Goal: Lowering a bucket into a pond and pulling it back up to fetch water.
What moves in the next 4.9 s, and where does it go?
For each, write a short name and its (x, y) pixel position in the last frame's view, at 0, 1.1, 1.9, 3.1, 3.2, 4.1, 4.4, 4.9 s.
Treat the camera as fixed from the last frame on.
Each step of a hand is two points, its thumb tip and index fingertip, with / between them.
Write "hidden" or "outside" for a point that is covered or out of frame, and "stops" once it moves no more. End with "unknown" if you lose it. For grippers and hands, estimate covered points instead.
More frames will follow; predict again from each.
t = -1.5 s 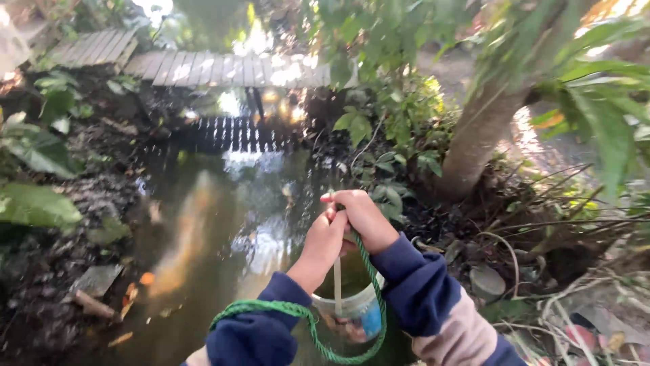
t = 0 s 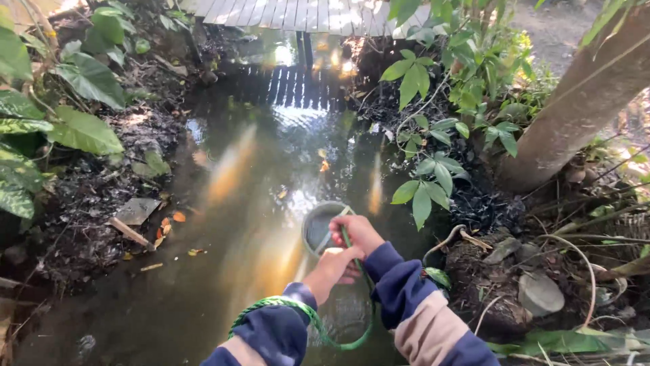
blue and white plastic bucket: (327, 230) (335, 269) (346, 221) (329, 207) (333, 210) (329, 311) (333, 230) (314, 212)
green twisted rope: (323, 330) (308, 257) (348, 277) (340, 303) (348, 303) (348, 238) (324, 123) (328, 257)
left hand: (361, 252)/(360, 260) (347, 290)/(349, 284) (344, 176)/(346, 184) (335, 216)/(346, 223) (352, 228)/(362, 232) (358, 267)/(357, 268) (325, 148)/(331, 152) (342, 317)/(337, 321)
right hand: (335, 219)/(334, 227) (348, 160)/(345, 162) (342, 164)/(339, 171) (351, 193)/(352, 194) (345, 215)/(345, 216) (339, 161)/(337, 164) (340, 88)/(337, 77) (338, 302)/(337, 297)

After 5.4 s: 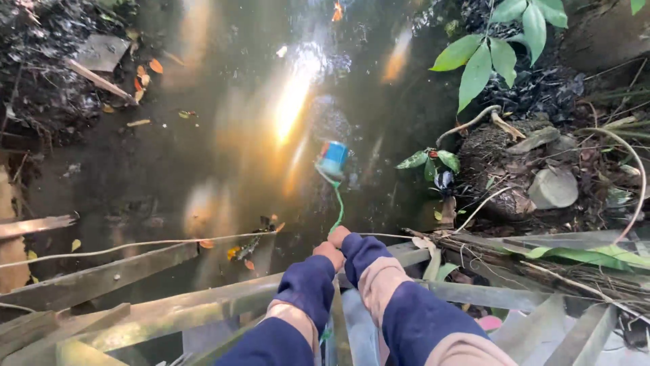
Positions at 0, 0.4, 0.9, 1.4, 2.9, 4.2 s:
blue and white plastic bucket: (332, 160) (321, 186) (318, 195) (312, 210) hidden outside
green twisted rope: (339, 207) (321, 219) (322, 222) (318, 226) (193, 104) outside
left hand: (338, 253)/(334, 252) (337, 255)/(331, 254) (337, 254)/(333, 253) (332, 272)/(318, 257) unknown
right hand: (331, 241)/(333, 241) (323, 241)/(327, 243) (329, 244)/(330, 244) (324, 242)/(326, 242) (342, 314)/(351, 322) unknown

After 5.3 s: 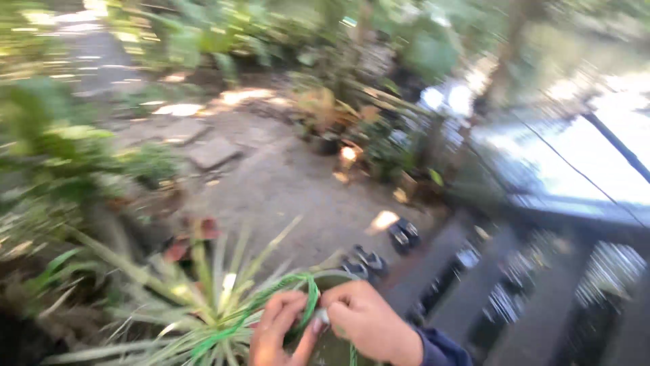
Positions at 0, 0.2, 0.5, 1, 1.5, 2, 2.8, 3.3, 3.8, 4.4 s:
blue and white plastic bucket: (333, 325) (357, 307) (430, 311) outside outside outside hidden hidden hidden hidden
green twisted rope: (279, 290) (329, 270) (425, 276) outside outside hidden hidden hidden hidden hidden
left hand: (316, 325)/(308, 302) (340, 303)/(337, 280) (426, 295)/(431, 276) outside outside unknown
right hand: (332, 315)/(335, 332) (365, 292)/(357, 306) (446, 289)/(436, 301) outside outside unknown

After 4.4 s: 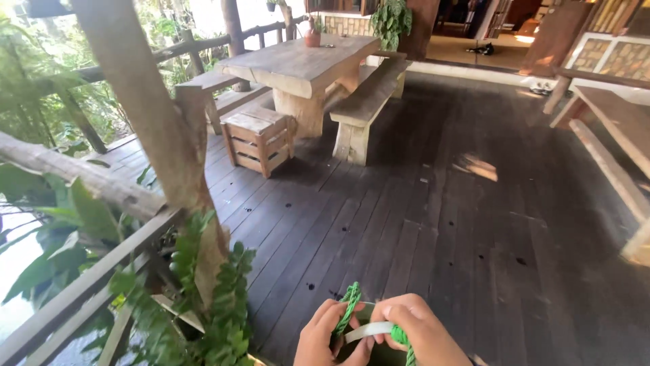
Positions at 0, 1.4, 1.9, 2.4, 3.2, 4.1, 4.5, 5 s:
blue and white plastic bucket: (378, 344) (307, 146) (250, 126) (193, 101) (109, 64) (4, 65) outside outside
green twisted rope: (404, 343) (323, 145) (239, 121) (190, 116) (120, 56) (9, 59) outside outside
left hand: (364, 338)/(359, 303) (298, 145)/(296, 141) (248, 125)/(241, 123) (195, 119)/(193, 120) (95, 57)/(90, 59) outside outside outside
right hand: (389, 308)/(385, 339) (315, 136)/(318, 151) (253, 119)/(259, 128) (204, 107)/(209, 119) (100, 55)/(104, 65) outside outside outside

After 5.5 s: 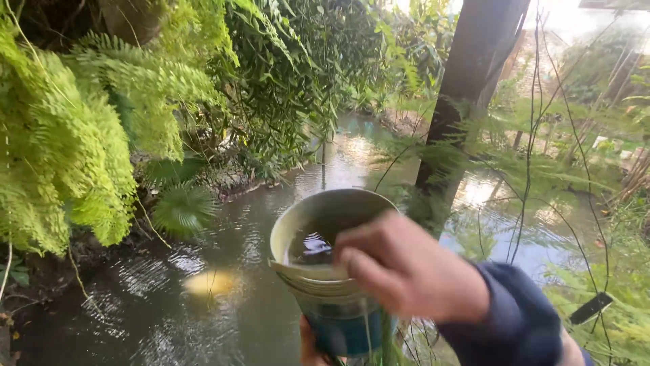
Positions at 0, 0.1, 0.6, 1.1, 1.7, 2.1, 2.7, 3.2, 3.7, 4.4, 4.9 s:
blue and white plastic bucket: (337, 272) (331, 261) (364, 257) (346, 254) (362, 324) (352, 219) (333, 18) (336, 140) (337, 246) (335, 92) (320, 160)
green twisted rope: (386, 341) (361, 354) (354, 350) (348, 346) hidden hidden (330, 178) (357, 220) (346, 208) (331, 193) (332, 239)
left hand: (293, 307)/(308, 292) (291, 306)/(306, 288) (303, 298)/(316, 282) (284, 255)/(307, 251) (300, 300)/(320, 291) (313, 204)/(329, 197) (280, 47)/(306, 82) (284, 151)/(289, 173) (345, 237)/(330, 226) (279, 61)/(271, 77) (275, 129)/(261, 120)
right hand: (350, 253)/(351, 269) (352, 288)/(340, 264) (389, 278)/(414, 290) (383, 229)/(389, 256) (391, 327)/(398, 335) (372, 268)/(378, 272) outside (363, 55)/(364, 82) (340, 217)/(348, 225) (348, 4)/(351, 8) (335, 86)/(340, 105)

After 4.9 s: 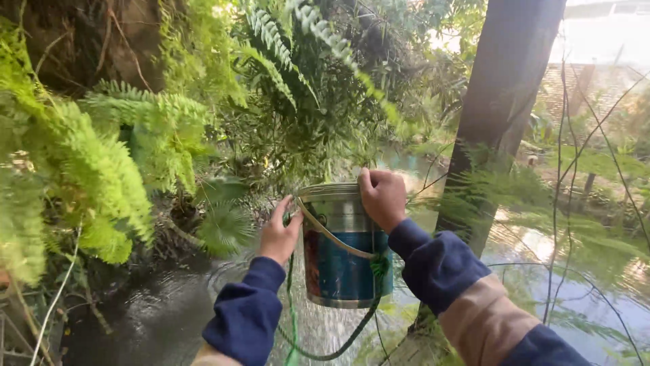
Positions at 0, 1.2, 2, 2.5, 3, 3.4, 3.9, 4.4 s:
blue and white plastic bucket: (343, 246) (337, 233) (276, 322) outside hidden hidden hidden hidden
green twisted rope: (350, 341) (346, 358) outside outside hidden hidden hidden hidden
left hand: (300, 211)/(289, 196) (298, 191)/(285, 186) (208, 279)/(205, 262) outside unknown
right hand: (363, 172)/(368, 189) (356, 212)/(365, 223) (291, 324)/(301, 314) outside unknown

